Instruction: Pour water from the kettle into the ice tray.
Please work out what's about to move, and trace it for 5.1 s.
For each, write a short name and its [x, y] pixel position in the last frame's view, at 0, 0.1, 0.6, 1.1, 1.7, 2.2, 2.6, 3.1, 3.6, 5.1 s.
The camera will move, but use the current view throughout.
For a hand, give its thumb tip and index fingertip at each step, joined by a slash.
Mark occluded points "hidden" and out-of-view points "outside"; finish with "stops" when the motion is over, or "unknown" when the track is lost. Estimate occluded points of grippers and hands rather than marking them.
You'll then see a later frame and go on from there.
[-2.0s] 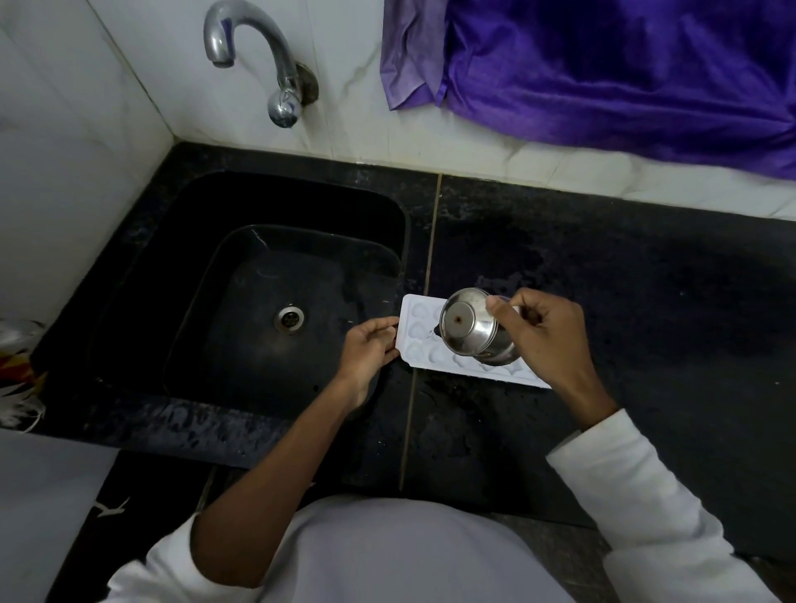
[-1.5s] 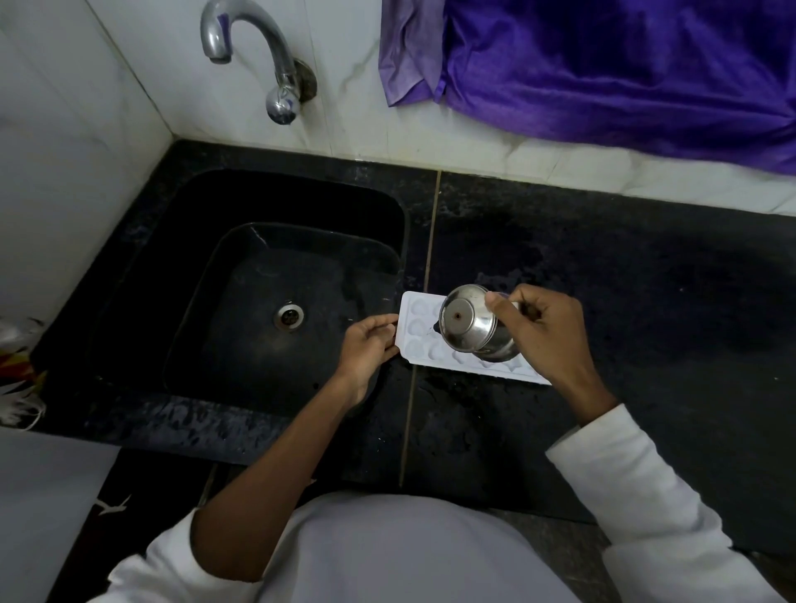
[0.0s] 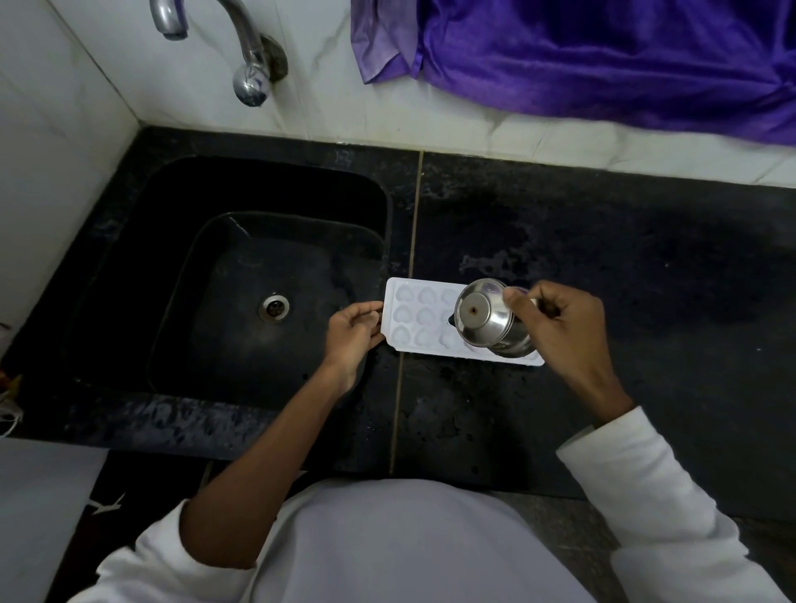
small steel kettle: [493, 317] [493, 317] [490, 317] [495, 316] [506, 323] [508, 325] [510, 324] [518, 324] [532, 329] [540, 332]
right hand: [509, 291]/[529, 324] [509, 291]/[528, 323] [507, 292]/[526, 324] [516, 286]/[528, 321] [525, 299]/[542, 331] [525, 301]/[543, 331] [530, 301]/[545, 331] [540, 299]/[556, 335] [555, 307]/[570, 340] [560, 309]/[573, 341]

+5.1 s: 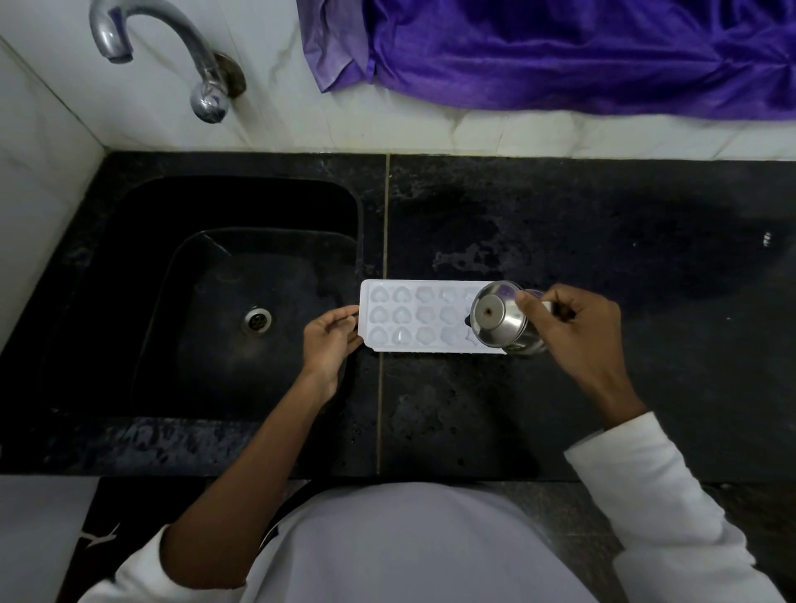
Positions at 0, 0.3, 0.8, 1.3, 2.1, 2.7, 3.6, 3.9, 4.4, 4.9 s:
small steel kettle: [507, 318] [518, 316] [536, 321] [536, 320] [544, 318] [572, 323] [572, 323] [571, 324] [572, 318] [496, 279]
left hand: [349, 323]/[360, 312] [349, 322]/[359, 312] [349, 321]/[359, 310] [349, 322]/[360, 311] [348, 319]/[358, 309] [350, 320]/[358, 309] [349, 320]/[358, 309] [349, 320]/[358, 309] [344, 319]/[354, 314] [393, 263]/[406, 259]
right hand: [524, 294]/[540, 325] [538, 290]/[551, 322] [550, 296]/[566, 324] [549, 297]/[564, 324] [561, 293]/[574, 323] [589, 299]/[598, 327] [587, 298]/[596, 323] [587, 299]/[595, 324] [599, 288]/[603, 323] [534, 253]/[532, 295]

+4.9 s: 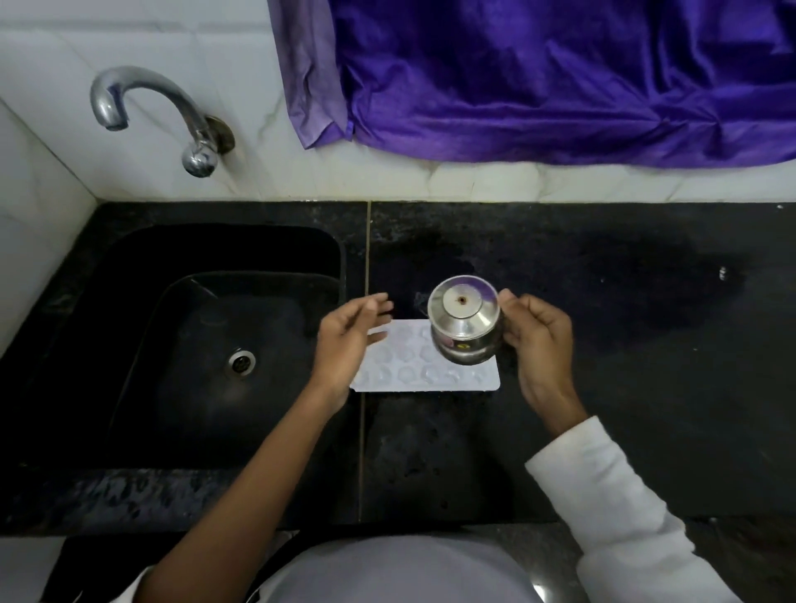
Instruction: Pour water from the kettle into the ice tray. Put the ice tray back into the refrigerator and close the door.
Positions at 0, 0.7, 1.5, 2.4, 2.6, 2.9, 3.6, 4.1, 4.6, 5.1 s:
small steel kettle: [466, 318] [374, 266] [374, 234] [375, 237] [375, 237] [375, 237] [375, 237] [375, 237] [375, 237] hidden
white ice tray: [420, 356] [420, 356] [420, 356] [420, 356] [420, 356] [419, 355] [396, 355] [304, 386] [208, 475] outside
left hand: [370, 304]/[383, 300] [341, 255]/[362, 256] [322, 202]/[349, 224] [322, 328]/[327, 317] [328, 345]/[324, 332] [332, 348]/[331, 337] [314, 359]/[313, 344] [206, 420]/[203, 402] [99, 590]/[83, 577] outside
right hand: [500, 293]/[503, 332] [411, 245]/[410, 267] [406, 223]/[399, 234] [492, 320]/[492, 313] [500, 340]/[507, 332] [497, 339]/[487, 339] [474, 333]/[464, 326] [386, 335]/[375, 330] [276, 373]/[262, 379] [208, 506]/[195, 516]

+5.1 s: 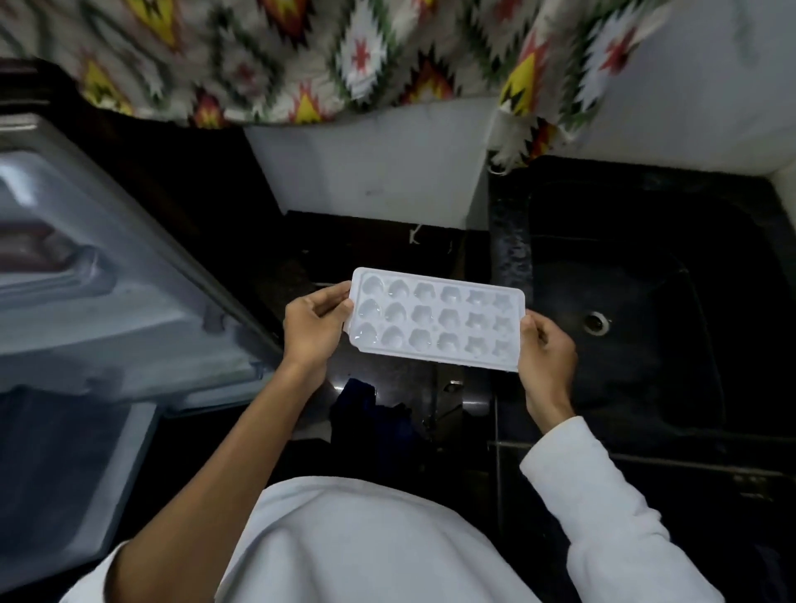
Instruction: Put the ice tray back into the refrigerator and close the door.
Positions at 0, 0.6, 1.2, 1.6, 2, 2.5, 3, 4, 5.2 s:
white ice tray: [435, 320] [255, 380] [37, 465] outside outside outside outside outside outside
left hand: [351, 300]/[352, 286] [144, 409]/[145, 390] outside outside outside outside outside outside outside
right hand: [529, 319]/[518, 310] [343, 342]/[338, 336] [124, 388]/[111, 379] outside outside outside outside outside outside

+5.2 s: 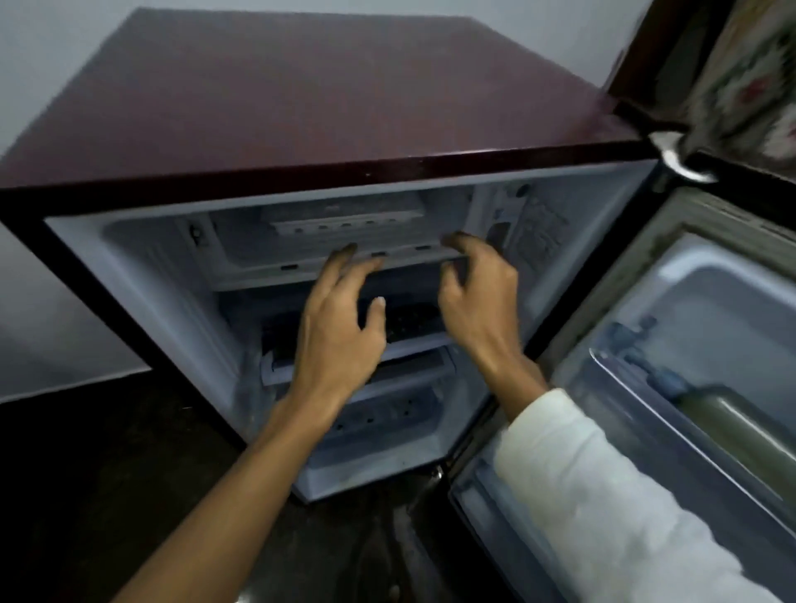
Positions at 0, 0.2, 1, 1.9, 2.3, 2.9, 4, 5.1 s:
maroon refrigerator door: [690, 429] [690, 429] [690, 429] outside outside outside [424, 387] [402, 352]
left hand: [377, 298]/[377, 254] [458, 394]/[470, 337] outside outside unknown
right hand: [456, 268]/[447, 238] [479, 394]/[486, 337] outside outside unknown

